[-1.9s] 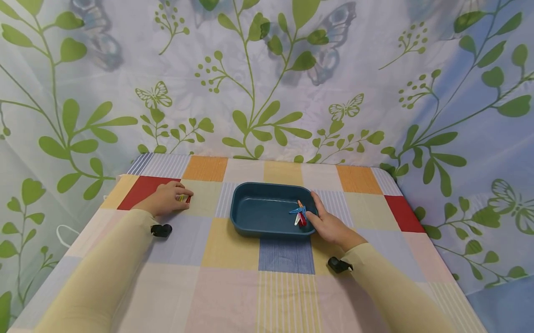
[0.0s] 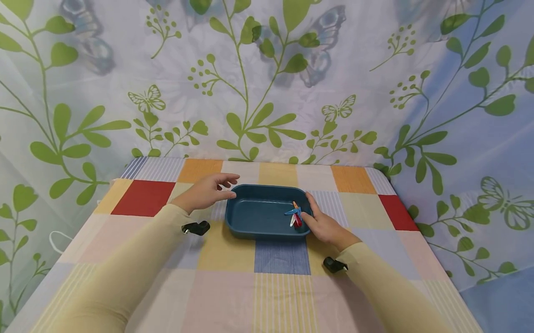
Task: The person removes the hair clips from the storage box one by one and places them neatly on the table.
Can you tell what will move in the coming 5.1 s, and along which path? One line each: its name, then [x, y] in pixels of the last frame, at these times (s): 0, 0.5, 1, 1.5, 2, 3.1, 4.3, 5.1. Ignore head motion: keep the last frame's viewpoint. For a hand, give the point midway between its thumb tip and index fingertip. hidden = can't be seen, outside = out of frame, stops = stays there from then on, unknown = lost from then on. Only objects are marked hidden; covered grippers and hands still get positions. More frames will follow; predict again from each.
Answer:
left hand: [241, 186] [262, 190] [274, 191] [286, 190] [295, 204] [297, 214] stops

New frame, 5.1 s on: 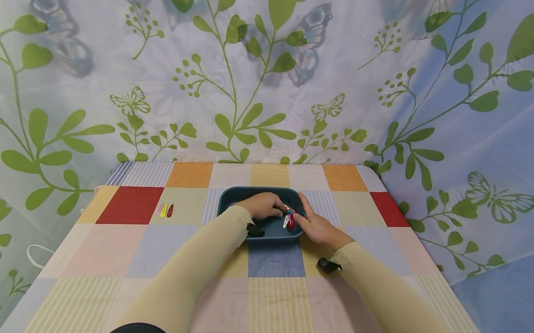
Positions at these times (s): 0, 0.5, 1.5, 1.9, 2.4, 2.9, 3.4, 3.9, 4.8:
light blue hair clip: [285, 213] [286, 211] [284, 205] [285, 198] [279, 190] [251, 179] [209, 188] [191, 199] [181, 209]
left hand: [289, 214] [289, 211] [289, 203] [290, 199] [285, 189] [257, 180] [214, 188] [196, 201] [186, 211]

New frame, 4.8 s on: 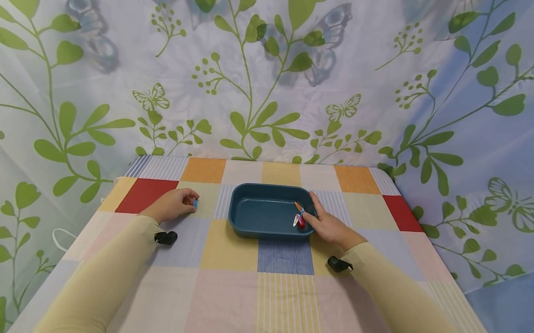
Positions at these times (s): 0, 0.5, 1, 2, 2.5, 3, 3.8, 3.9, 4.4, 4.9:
left hand: [199, 205] [199, 206] [198, 206] [196, 206] [196, 207] [199, 194] [270, 186] [277, 188] [297, 200] [308, 206]

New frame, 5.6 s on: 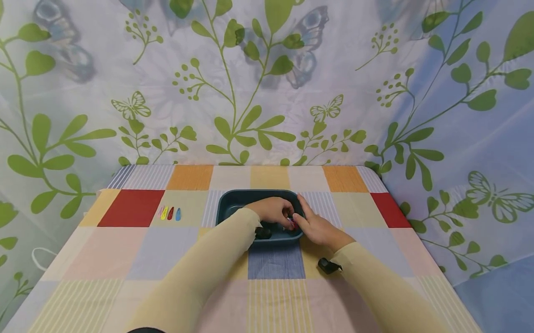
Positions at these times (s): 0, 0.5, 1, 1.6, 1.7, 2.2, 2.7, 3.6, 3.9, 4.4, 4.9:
white hair clip: [287, 221] [288, 219] [289, 217] [290, 215] [290, 215] [290, 213] [290, 211] [287, 209] [284, 206] [279, 199] [262, 195]
left hand: [297, 225] [295, 224] [294, 221] [295, 218] [296, 217] [296, 215] [295, 213] [291, 209] [287, 204] [279, 199] [264, 193]

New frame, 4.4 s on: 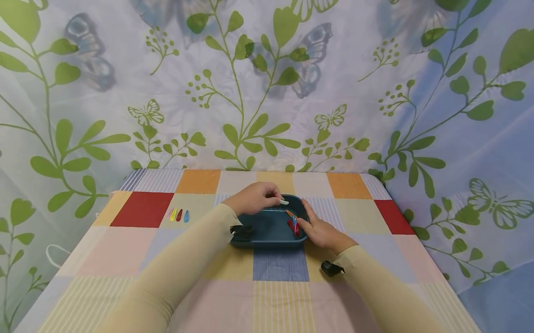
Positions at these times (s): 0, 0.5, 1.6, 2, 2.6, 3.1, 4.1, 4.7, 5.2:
white hair clip: [284, 202] [267, 198] [206, 197] [203, 202] [198, 210] [198, 210] [194, 211] stops
left hand: [284, 202] [270, 196] [210, 197] [205, 202] [202, 204] [202, 210] [199, 215] stops

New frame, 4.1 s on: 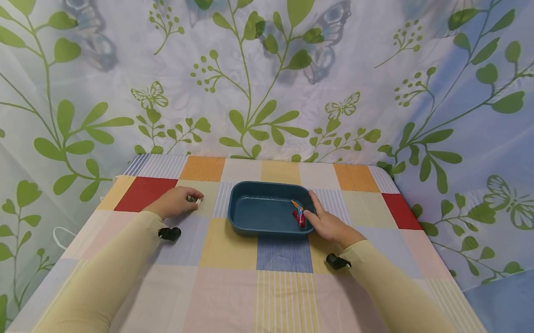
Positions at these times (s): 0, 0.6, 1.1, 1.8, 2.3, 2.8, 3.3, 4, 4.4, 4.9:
left hand: [204, 204] [204, 204] [204, 204] [202, 205] [200, 197] [213, 182] [248, 183] [277, 186] [288, 185] [301, 200]

